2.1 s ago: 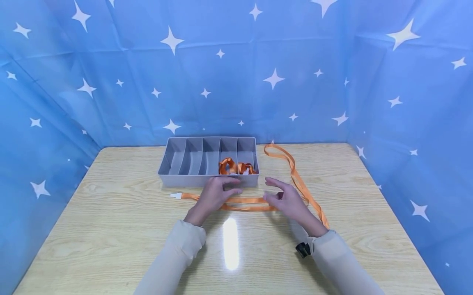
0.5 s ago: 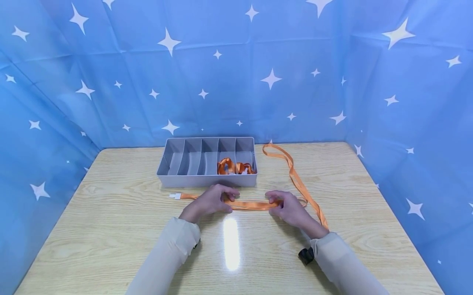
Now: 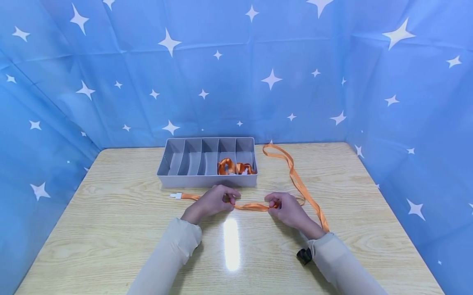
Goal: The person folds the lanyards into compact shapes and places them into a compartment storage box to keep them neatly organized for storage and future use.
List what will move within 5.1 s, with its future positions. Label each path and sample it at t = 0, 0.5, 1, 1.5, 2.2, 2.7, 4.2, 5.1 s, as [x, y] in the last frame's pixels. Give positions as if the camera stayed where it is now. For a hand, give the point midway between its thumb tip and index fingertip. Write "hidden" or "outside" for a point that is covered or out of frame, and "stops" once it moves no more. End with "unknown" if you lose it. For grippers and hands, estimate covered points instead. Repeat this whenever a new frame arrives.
orange lanyard with white clip: [249, 206] [250, 204] [252, 197] [251, 199] [251, 195] [253, 196] [248, 187] [251, 188]
left hand: [242, 204] [243, 202] [245, 194] [248, 185] [251, 174] [251, 170] [254, 164] [258, 167]
right hand: [273, 206] [272, 206] [271, 204] [262, 210] [255, 212] [255, 208] [249, 201] [256, 190]

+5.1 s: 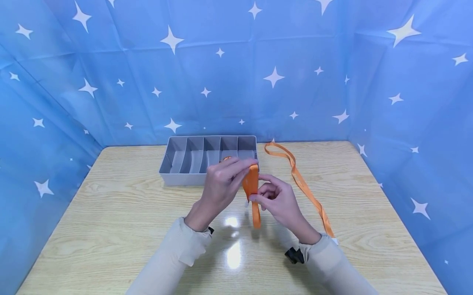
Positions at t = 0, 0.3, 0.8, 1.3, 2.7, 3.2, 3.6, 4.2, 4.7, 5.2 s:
orange lanyard with white clip: [253, 187] [255, 189] [256, 191] [252, 187] [261, 187] [265, 185] [266, 182] [267, 181] [267, 183] [267, 187]
left hand: [260, 165] [264, 169] [270, 174] [258, 163] [252, 167] [263, 175] [263, 178] [263, 185] [264, 187] [266, 189]
right hand: [258, 188] [257, 187] [256, 199] [254, 198] [264, 192] [269, 183] [272, 176] [272, 174] [272, 177] [269, 176]

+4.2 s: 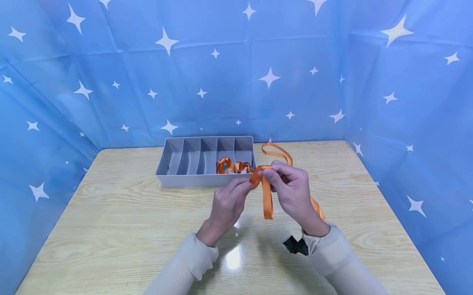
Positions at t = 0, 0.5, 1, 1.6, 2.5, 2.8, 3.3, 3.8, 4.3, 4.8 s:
left hand: [260, 185] [261, 187] [263, 189] [273, 201] [267, 197] [266, 198] [263, 200] [259, 196] stops

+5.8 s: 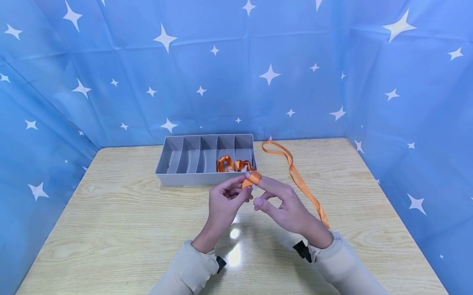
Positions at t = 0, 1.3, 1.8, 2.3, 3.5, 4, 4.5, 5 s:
orange lanyard with white clip: [251, 179] [252, 179] [253, 177] [251, 175] [251, 174] [247, 174] [243, 174] [236, 170]
left hand: [255, 183] [256, 183] [259, 182] [258, 181] [251, 176] [252, 178] [250, 179] [242, 174]

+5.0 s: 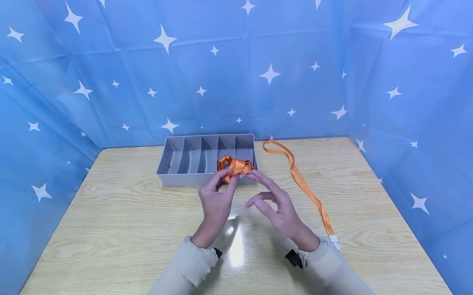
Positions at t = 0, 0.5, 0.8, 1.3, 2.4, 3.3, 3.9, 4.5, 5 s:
orange lanyard with white clip: [236, 170] [225, 166] [214, 160] [205, 156] [212, 159] [211, 159] [210, 153] [208, 159] [208, 159]
left hand: [243, 174] [231, 169] [221, 163] [212, 159] [218, 163] [217, 162] [226, 159] [230, 164] [233, 166]
right hand: [262, 185] [265, 167] [263, 163] [257, 161] [257, 162] [257, 161] [257, 161] [262, 163] [294, 171]

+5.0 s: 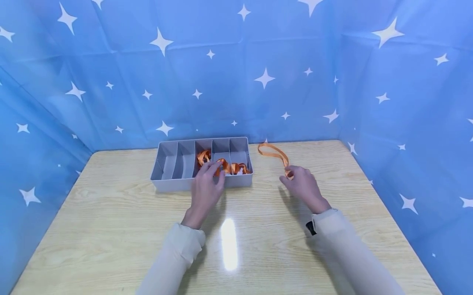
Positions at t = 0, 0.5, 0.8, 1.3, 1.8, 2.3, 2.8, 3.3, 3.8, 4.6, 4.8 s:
orange lanyard with white clip: [289, 175] [289, 175] [289, 175] [295, 185] [293, 188] [289, 188] [286, 185] [283, 183] [282, 181] stops
left hand: [229, 168] [247, 178] [254, 180] [269, 192] [272, 194] [277, 194] [285, 196] [293, 201] [293, 196] [294, 193] [294, 192]
right hand: [288, 173] [300, 185] [305, 189] [303, 188] [302, 192] [296, 189] [293, 186] [290, 181] [288, 177] [297, 161] [294, 160]

